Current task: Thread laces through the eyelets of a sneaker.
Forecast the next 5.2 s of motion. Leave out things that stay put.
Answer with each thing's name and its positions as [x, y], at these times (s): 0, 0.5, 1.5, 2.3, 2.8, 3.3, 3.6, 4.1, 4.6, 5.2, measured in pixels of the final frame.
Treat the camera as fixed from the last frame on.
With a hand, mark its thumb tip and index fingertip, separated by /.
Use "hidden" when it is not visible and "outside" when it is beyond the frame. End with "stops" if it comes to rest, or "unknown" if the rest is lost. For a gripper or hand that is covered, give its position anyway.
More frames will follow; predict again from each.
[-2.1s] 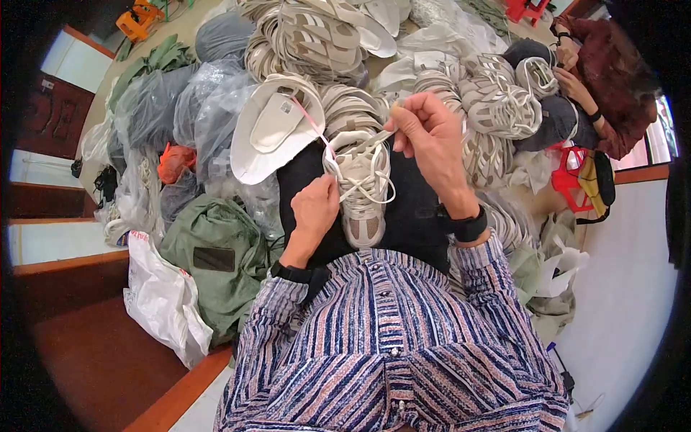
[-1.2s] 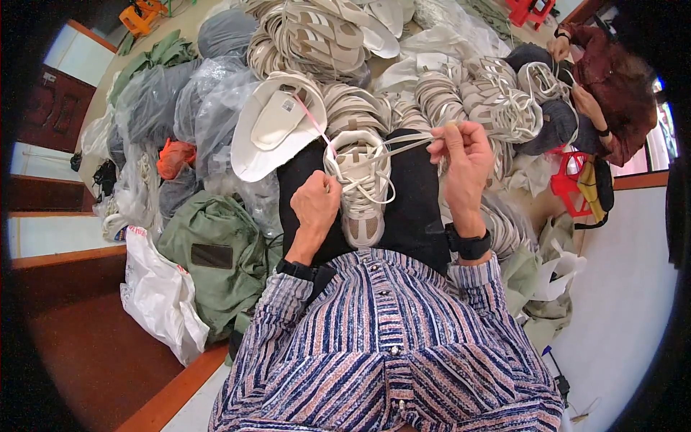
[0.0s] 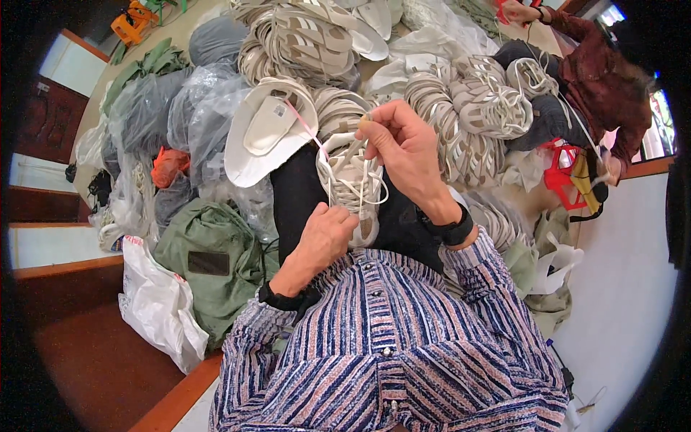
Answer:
laced beige sneaker upper: [354, 191] [354, 190] [355, 199] [345, 196] [347, 186] [319, 202] [285, 185] [267, 159] [292, 152] [278, 155]
cream shoelace: [362, 167] [364, 168] [369, 148] [338, 200] [338, 200] [298, 195] [258, 158] hidden hidden hidden
stack of nested sneaker uppers: [269, 129] [269, 129] [269, 129] [269, 129] [268, 121] [263, 131] [268, 126] [277, 127] [287, 121] [296, 139]
left hand: [345, 231]/[352, 226] [352, 228]/[356, 222] [362, 149]/[373, 160] [280, 160]/[274, 150] [288, 159]/[282, 147] [230, 138]/[206, 125] [246, 151]/[243, 143] [232, 148]/[247, 147] [278, 163]/[266, 138] [293, 133]/[267, 118]
right hand: [363, 126]/[366, 124] [361, 128]/[363, 126] [385, 112]/[382, 104] [348, 163]/[351, 154] [337, 148]/[346, 134] [335, 195]/[317, 172] [282, 148]/[276, 141] [245, 134]/[255, 131] [316, 107]/[316, 68] [304, 113]/[281, 90]

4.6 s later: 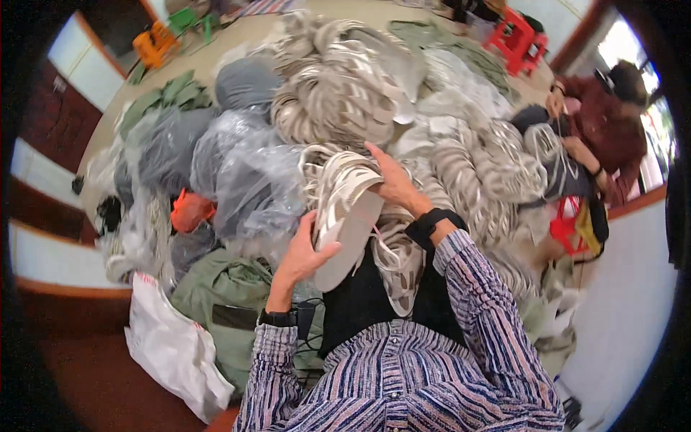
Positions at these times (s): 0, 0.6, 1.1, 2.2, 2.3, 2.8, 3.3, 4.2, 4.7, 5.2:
laced beige sneaker upper: [348, 232] [339, 238] [313, 227] [299, 217] stops
stack of nested sneaker uppers: [340, 200] [343, 214] [318, 203] [298, 189] stops
unlaced beige sneaker upper: [398, 272] [398, 272] [398, 272] [394, 267] [392, 268] [390, 267] [388, 267] [375, 261] [375, 247] [381, 250]
left hand: [336, 243]/[318, 214] [333, 205]/[305, 185] [271, 219]/[260, 199] [365, 227]/[361, 223] [362, 221]/[360, 218] [378, 302]/[373, 288] [382, 305]/[377, 297] [372, 310]/[364, 314] unknown
right hand: [365, 186]/[366, 147] [360, 196]/[341, 172] [338, 189]/[336, 159] [402, 233]/[405, 220] [405, 233]/[406, 221] [406, 290]/[392, 285] [404, 293]/[393, 291] [374, 286]/[370, 275] [377, 287]/[374, 275] [384, 293]/[380, 282]

